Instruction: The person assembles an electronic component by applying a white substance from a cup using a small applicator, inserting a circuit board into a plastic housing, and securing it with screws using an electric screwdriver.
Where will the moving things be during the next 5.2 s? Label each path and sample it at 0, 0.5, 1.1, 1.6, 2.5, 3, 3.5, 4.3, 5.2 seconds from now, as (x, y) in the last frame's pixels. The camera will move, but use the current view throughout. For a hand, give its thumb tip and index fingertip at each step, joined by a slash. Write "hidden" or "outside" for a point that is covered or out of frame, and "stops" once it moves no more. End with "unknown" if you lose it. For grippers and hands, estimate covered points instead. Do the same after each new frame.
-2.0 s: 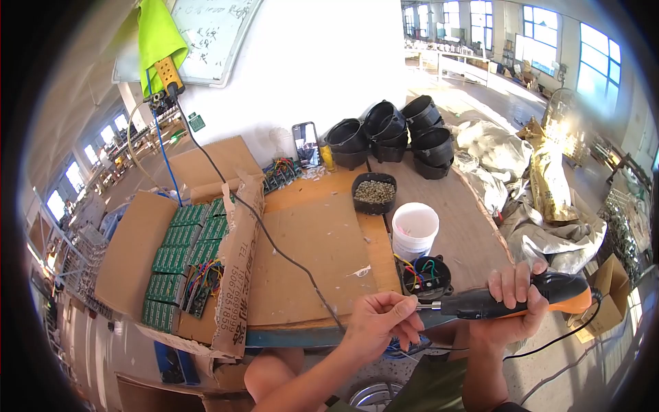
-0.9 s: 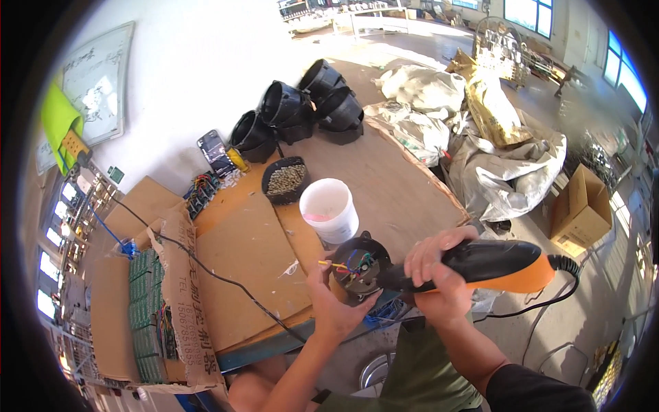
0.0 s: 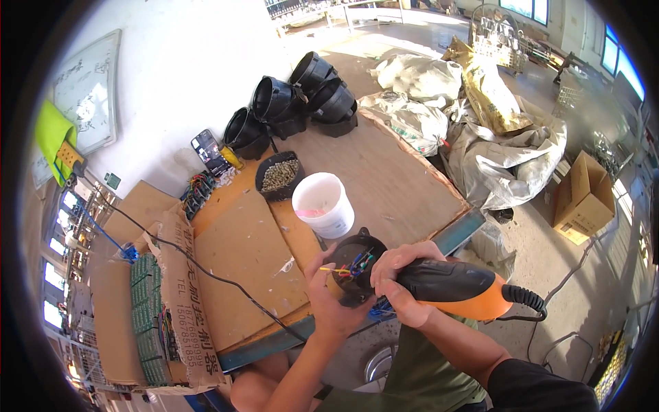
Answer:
black and orange electric screwdriver: (441, 285) (437, 288) (409, 274) (408, 259) (391, 274) (382, 284) (374, 285) (419, 234) (407, 207)
black plastic housing with wired board: (356, 268) (356, 266) (351, 264) (349, 265) (341, 263) (341, 262) (335, 263) (349, 265) (344, 261)
left hand: (374, 288)/(332, 263) (379, 288)/(333, 255) (374, 281)/(330, 251) (373, 282)/(323, 254) (360, 281)/(328, 270) (360, 278)/(326, 270) (361, 279)/(319, 264) (373, 282)/(321, 261) (373, 277)/(323, 253)
right hand: (382, 285)/(398, 260) (380, 286)/(390, 262) (357, 276)/(361, 258) (353, 266)/(360, 248) (336, 283)/(339, 263) (334, 290)/(334, 272) (329, 290)/(329, 272) (366, 244)/(372, 221) (360, 230)/(364, 205)

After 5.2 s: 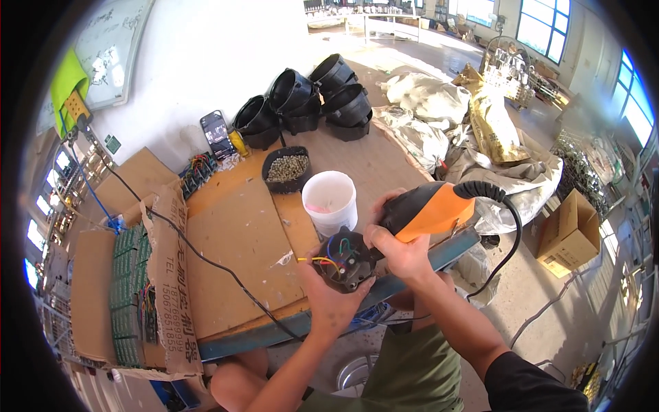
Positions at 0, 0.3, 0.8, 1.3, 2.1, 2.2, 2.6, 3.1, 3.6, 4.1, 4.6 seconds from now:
black and orange electric screwdriver: (418, 214) (411, 208) (402, 194) (403, 192) (384, 191) (382, 188) (372, 194) (514, 276) (426, 219) (409, 216) (412, 226)
black plastic housing with wired board: (345, 261) (345, 260) (347, 260) (347, 260) (345, 260) (346, 260) (346, 261) (344, 271) (279, 351) hidden hidden
left hand: (370, 280)/(324, 250) (371, 279)/(325, 250) (371, 277)/(325, 251) (371, 277)/(325, 251) (374, 277)/(327, 251) (373, 277)/(327, 252) (373, 277)/(326, 251) (369, 290)/(315, 259) (322, 360)/(235, 377) outside outside
right hand: (370, 230)/(378, 207) (367, 229)/(372, 205) (361, 221)/(362, 198) (364, 216)/(366, 197) (359, 233)/(350, 210) (356, 230)/(346, 207) (346, 229)/(341, 205) (425, 276)/(431, 229) (442, 192)/(418, 203) (413, 193)/(397, 221) (444, 226)/(434, 241)

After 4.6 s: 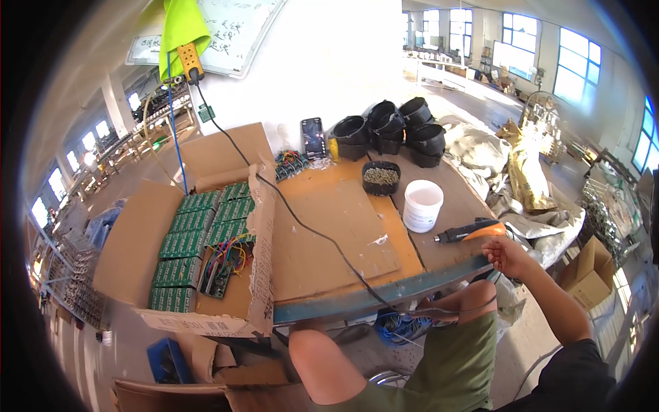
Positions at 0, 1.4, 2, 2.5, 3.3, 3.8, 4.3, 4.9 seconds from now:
green circuit board with metal heat sink and wires: (217, 276) (206, 276) (336, 265) (408, 269) (392, 285) (416, 289) (403, 270) (399, 285)
green circuit board with wires: (208, 274) (198, 273) (325, 264) (393, 267) (378, 284) (254, 268) (214, 286) (214, 286)
left hand: outside (221, 284)/(198, 266) (352, 266)/(336, 255) (392, 258)/(390, 269) (369, 264)/(372, 281) (239, 235)/(249, 254) (407, 263)/(404, 256) (389, 256)/(405, 269)
right hand: (494, 236)/(485, 248) (420, 334)/(412, 337) (388, 279)/(378, 277) (413, 255)/(400, 250) (402, 261)/(382, 262) (419, 259)/(406, 281) (412, 248)/(402, 248) (402, 239)/(401, 252)

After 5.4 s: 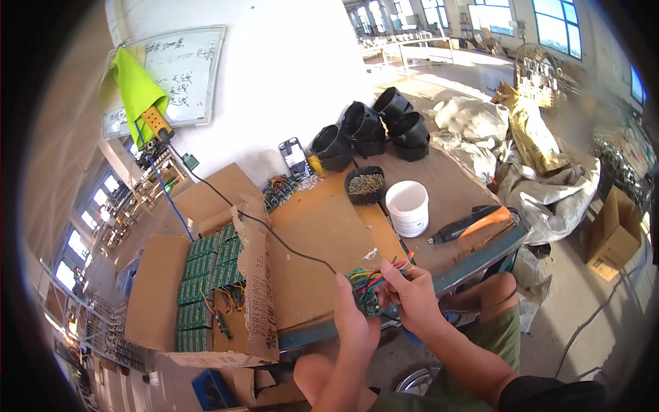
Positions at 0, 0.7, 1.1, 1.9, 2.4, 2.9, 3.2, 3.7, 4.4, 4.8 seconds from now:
green circuit board with metal heat sink and wires: (366, 297) (359, 288) (357, 300) (367, 304) (416, 287) (389, 299) (391, 290) (378, 283) (357, 233) (390, 230)
left hand: (334, 277)/(366, 276) (340, 284)/(361, 276) (325, 280)/(357, 278) (338, 285)/(356, 282) (400, 317)/(382, 274) (389, 301)/(404, 276) (368, 288)/(397, 268) (350, 278)/(383, 263) (378, 239)/(362, 224) (408, 240)/(393, 226)
right hand: (384, 266)/(381, 280) (372, 291)/(372, 279) (385, 292)/(382, 285) (363, 326)/(368, 277) (441, 260)/(397, 285) (423, 281)/(393, 303) (415, 278)/(418, 287) (406, 284)/(402, 288) (405, 192)/(410, 190) (418, 186)/(420, 184)

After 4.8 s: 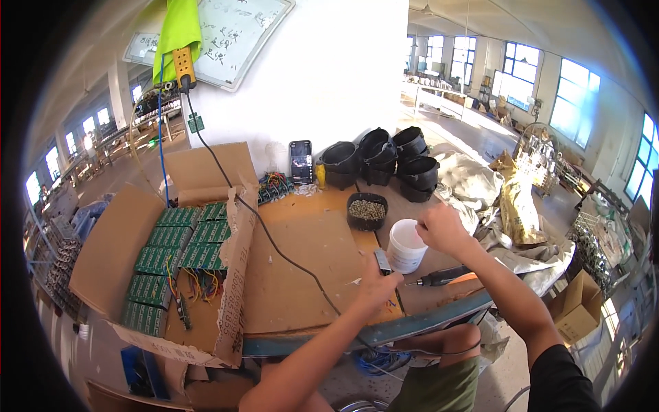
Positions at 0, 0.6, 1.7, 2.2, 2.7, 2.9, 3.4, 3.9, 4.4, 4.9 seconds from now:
green circuit board with metal heat sink and wires: (382, 262) (386, 271) (385, 268) (388, 271) (396, 275) (396, 275) (388, 268) (395, 271) (385, 266) (389, 278)
small pink plastic spoon: (418, 227) (420, 238) (412, 251) (410, 273) (418, 249) (418, 251) (422, 233) (417, 240) (429, 220) (419, 238)
left hand: (398, 275)/(385, 258) (401, 281)/(390, 265) (409, 295)/(390, 253) (415, 300)/(396, 252) (416, 307)/(404, 258) (417, 307)/(405, 258) (411, 297)/(395, 255) (420, 291)/(400, 258) (412, 283)/(386, 256) (417, 294)/(392, 270)
right hand: (422, 227)/(424, 226) (435, 227)/(434, 230) (443, 257)/(436, 253) (444, 272)/(437, 270) (451, 249)/(445, 245) (450, 250)/(444, 248) (455, 237)/(448, 236) (424, 235)/(418, 234) (455, 217)/(450, 218) (442, 231)/(441, 229)

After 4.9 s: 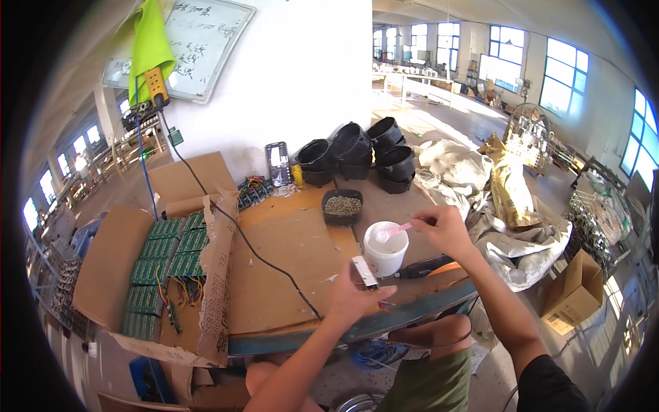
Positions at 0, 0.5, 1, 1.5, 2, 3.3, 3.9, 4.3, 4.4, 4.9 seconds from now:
green circuit board with metal heat sink and wires: (364, 273) (379, 272) (378, 271) (367, 274) (364, 272) (361, 273) (372, 282) (376, 285) (377, 285) (364, 274)
small pink plastic spoon: (393, 231) (400, 235) (394, 240) (404, 221) (386, 268) (391, 287) (395, 262) (398, 252) (401, 244) (403, 231)
left hand: (393, 288)/(368, 265) (404, 288)/(382, 261) (403, 287)/(380, 261) (397, 287)/(370, 262) (396, 294)/(365, 257) (395, 306)/(363, 255) (399, 313)/(375, 262) (402, 324)/(388, 266) (400, 324)/(389, 266) (394, 291)/(370, 262)
right hand: (417, 222)/(416, 220) (412, 218)/(411, 222) (397, 227)/(396, 230) (430, 210)/(430, 216) (418, 261)/(412, 260) (425, 271)/(419, 270) (424, 250)/(419, 249) (427, 243)/(422, 241) (430, 238)/(425, 235) (411, 219)/(406, 217)

